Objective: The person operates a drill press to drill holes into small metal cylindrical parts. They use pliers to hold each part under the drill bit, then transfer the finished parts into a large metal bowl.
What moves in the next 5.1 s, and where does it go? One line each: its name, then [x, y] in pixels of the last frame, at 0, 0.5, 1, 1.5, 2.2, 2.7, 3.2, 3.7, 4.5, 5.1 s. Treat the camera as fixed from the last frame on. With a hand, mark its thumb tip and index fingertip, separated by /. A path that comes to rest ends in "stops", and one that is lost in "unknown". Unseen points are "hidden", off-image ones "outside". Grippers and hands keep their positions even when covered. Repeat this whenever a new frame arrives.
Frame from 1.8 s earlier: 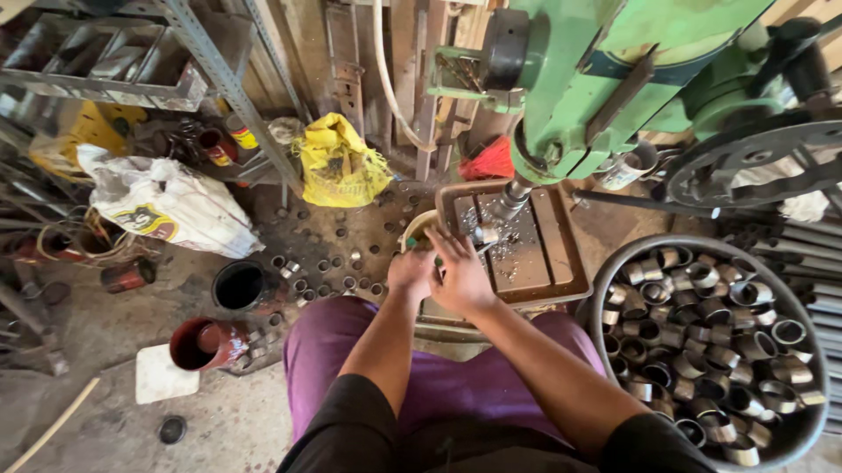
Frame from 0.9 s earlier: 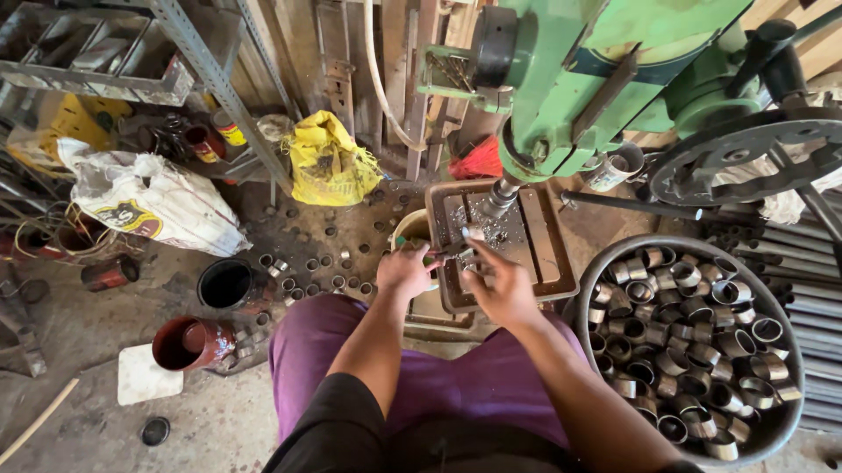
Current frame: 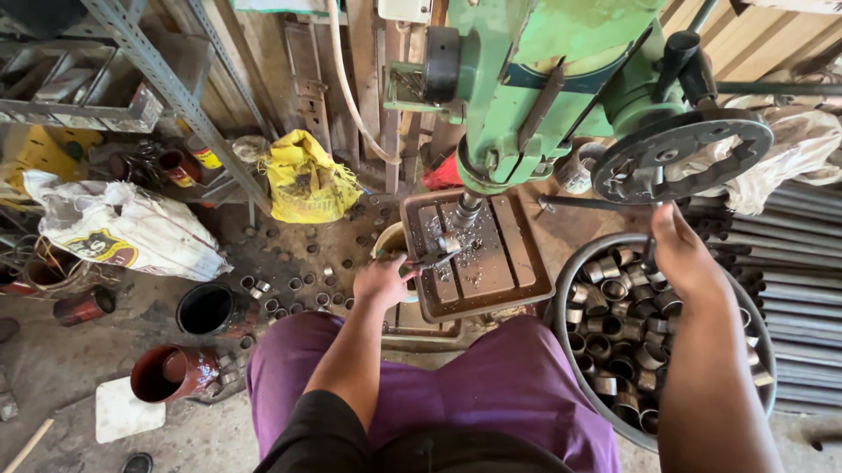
metal pliers: [424, 261] [425, 260] [427, 261] [424, 262] [426, 263] [424, 264] [380, 259] [329, 284] [431, 292] [489, 309]
drill press feed wheel with levers: [680, 156] [679, 162] [673, 160] [671, 157] [670, 155] [689, 155] [702, 142] stops
short metal sleeve: [449, 243] [449, 243] [449, 244] [448, 244] [451, 245] [447, 244] [400, 234] hidden hidden hidden
short metal sleeve: hidden hidden hidden hidden hidden hidden hidden hidden [694, 385] [557, 308]
left hand: [414, 276]/[407, 263] [412, 275]/[406, 262] [416, 274]/[404, 259] [413, 275]/[402, 259] [412, 275]/[403, 260] [409, 284]/[398, 258] [366, 281]/[359, 270] [332, 295]/[309, 282] [407, 314]/[414, 305] [453, 337]/[474, 318]
right hand: [665, 202]/[663, 194] [811, 28]/outside [715, 180]/[697, 134] [680, 224]/[695, 199] [675, 216]/[688, 196] [741, 252]/outside [717, 357]/[730, 343] [686, 385]/[697, 365] [677, 387]/[692, 383] [569, 293]/[565, 284]

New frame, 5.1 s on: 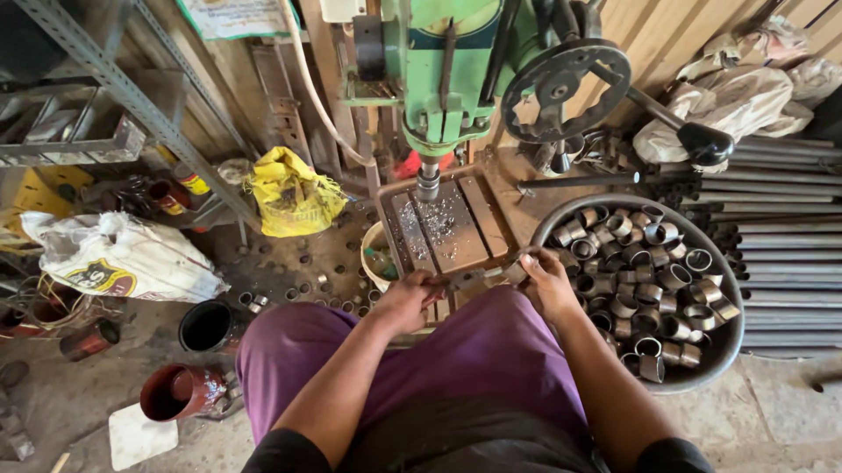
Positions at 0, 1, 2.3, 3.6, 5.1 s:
metal pliers: [454, 280] [445, 281] [398, 251] stops
short metal sleeve: [516, 272] [480, 268] [421, 231] stops
left hand: [423, 309]/[441, 290] [412, 314]/[430, 298] [394, 257]/[383, 253] stops
right hand: [524, 256]/[521, 250] [474, 277]/[476, 255] [605, 168]/[601, 142] [603, 163]/[603, 143] [588, 163]/[594, 151]

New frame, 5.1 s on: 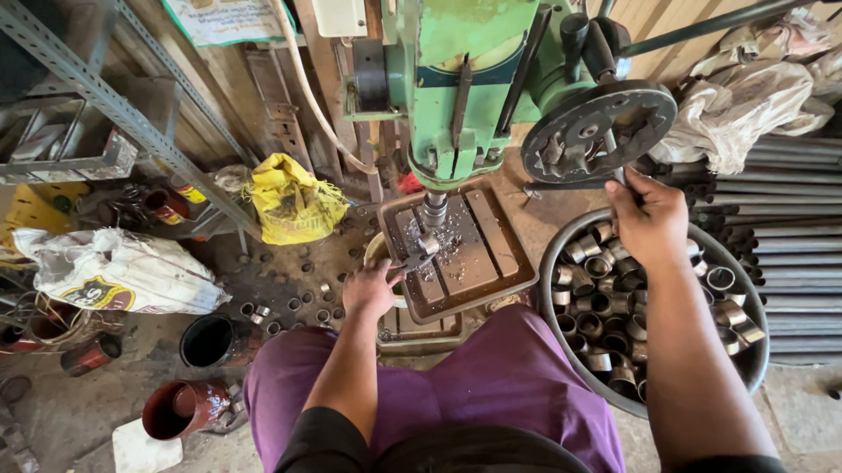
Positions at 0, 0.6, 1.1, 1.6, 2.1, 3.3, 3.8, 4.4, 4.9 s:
metal pliers: [408, 265] [409, 263] [410, 265] [408, 265] [409, 266] [406, 271] [408, 270] [411, 265] [370, 265]
short metal sleeve: [429, 244] [429, 242] [429, 244] [428, 245] [430, 246] [426, 251] [428, 249] [430, 242] [386, 240]
left hand: [403, 275]/[389, 267] [402, 273]/[389, 267] [404, 275]/[387, 270] [398, 274]/[389, 272] [403, 274]/[390, 269] [398, 280]/[387, 276] [396, 278]/[387, 274] [403, 276]/[390, 266] [353, 290]/[350, 279]
right hand: [610, 184]/[614, 171] [602, 180]/[607, 164] [600, 176]/[605, 163] [591, 171]/[586, 184] outside [623, 200]/[627, 170] [591, 197]/[594, 179] [678, 193]/[793, 173] [702, 287]/[724, 272]

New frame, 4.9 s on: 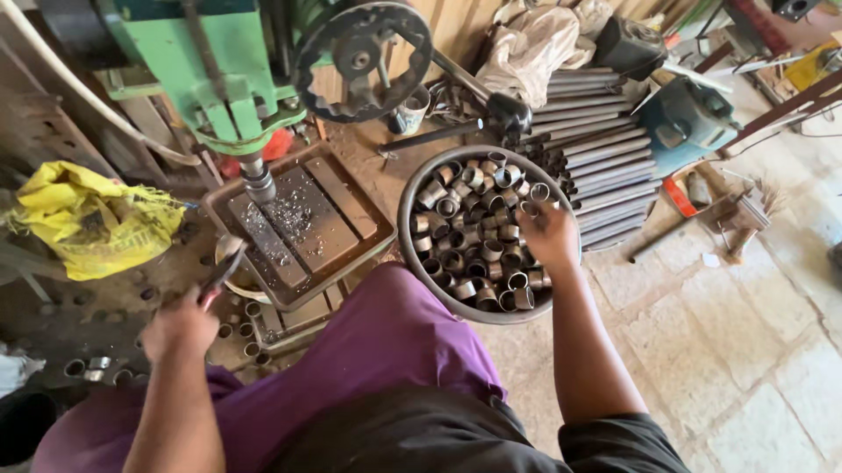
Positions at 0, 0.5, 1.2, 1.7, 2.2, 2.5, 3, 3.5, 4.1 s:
metal pliers: [217, 280] [173, 323] [355, 302] [340, 303] [327, 299] [273, 280] [262, 264] stops
drill press feed wheel with levers: [362, 60] [362, 60] [362, 60] [362, 60] [362, 60] [362, 60] [376, 86] [360, 81] [368, 82]
short metal sleeve: hidden hidden [398, 278] [381, 277] [363, 276] [293, 255] [281, 240] stops
left hand: [203, 313]/[197, 301] [181, 338]/[153, 331] [315, 345]/[328, 332] [311, 344]/[325, 332] [299, 343]/[322, 322] [260, 299]/[250, 289] [257, 277]/[241, 273] stops
right hand: [520, 216]/[533, 199] [516, 292]/[534, 293] [413, 296]/[418, 283] [391, 300]/[387, 293] [382, 291]/[378, 280] [433, 219]/[433, 209] [492, 95]/[487, 81] [456, 119]/[449, 106] [420, 140]/[421, 138]

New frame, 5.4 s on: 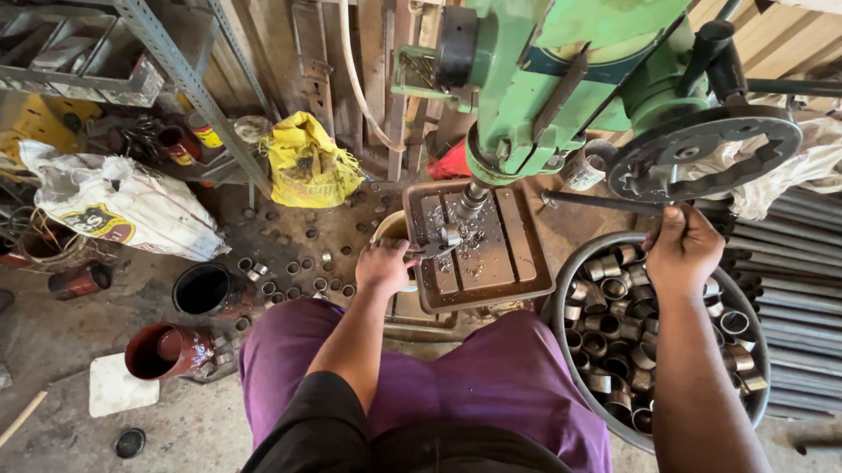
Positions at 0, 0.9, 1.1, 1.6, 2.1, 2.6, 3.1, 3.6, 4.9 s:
metal pliers: [426, 251] [424, 250] [423, 250] [423, 250] [425, 250] [424, 253] [430, 252] [417, 250] [442, 288]
drill press feed wheel with levers: [701, 154] [667, 160] [673, 160] [677, 162] [683, 156] [680, 155] [706, 162] [675, 135] [690, 141]
left hand: [418, 260]/[405, 249] [415, 258]/[402, 250] [414, 258]/[402, 251] [414, 259]/[402, 250] [415, 259]/[404, 248] [413, 262]/[402, 253] [418, 263]/[406, 254] [401, 268]/[393, 249] [423, 302]/[435, 294]
right hand: [667, 204]/[654, 217] [654, 160]/[645, 156] [749, 68]/[708, 26] [800, 118]/[774, 107] [681, 217]/[701, 189] [664, 215]/[684, 198] [776, 243]/outside [713, 286]/[797, 287] [710, 319]/[732, 301]

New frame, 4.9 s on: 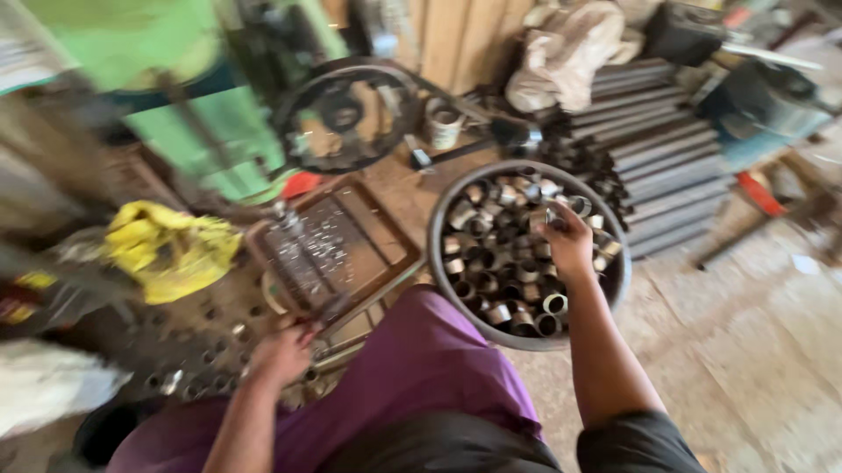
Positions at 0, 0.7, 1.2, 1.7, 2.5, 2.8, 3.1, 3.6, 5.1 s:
metal pliers: [320, 318] [349, 314] [346, 314] [293, 293] stops
drill press feed wheel with levers: [347, 116] [347, 116] [347, 116] [372, 126] [357, 131] [356, 130] [359, 130] [363, 124] [399, 127]
short metal sleeve: [547, 219] [387, 284] [369, 283] [309, 267] stops
left hand: [306, 340]/[316, 327] [336, 336]/[333, 321] [325, 331]/[323, 319] [281, 307]/[272, 299] [280, 305]/[270, 300] [278, 306]/[269, 300] [279, 306]/[268, 299] [283, 304]/[266, 293] [283, 305]/[271, 299]
right hand: [542, 229]/[551, 205] [385, 275]/[387, 270] [387, 263]/[390, 256] [528, 104]/[518, 90] [468, 154]/[458, 150] [434, 170]/[427, 159] [431, 171]/[427, 162] [425, 167]/[425, 156] [405, 21]/[383, 30]

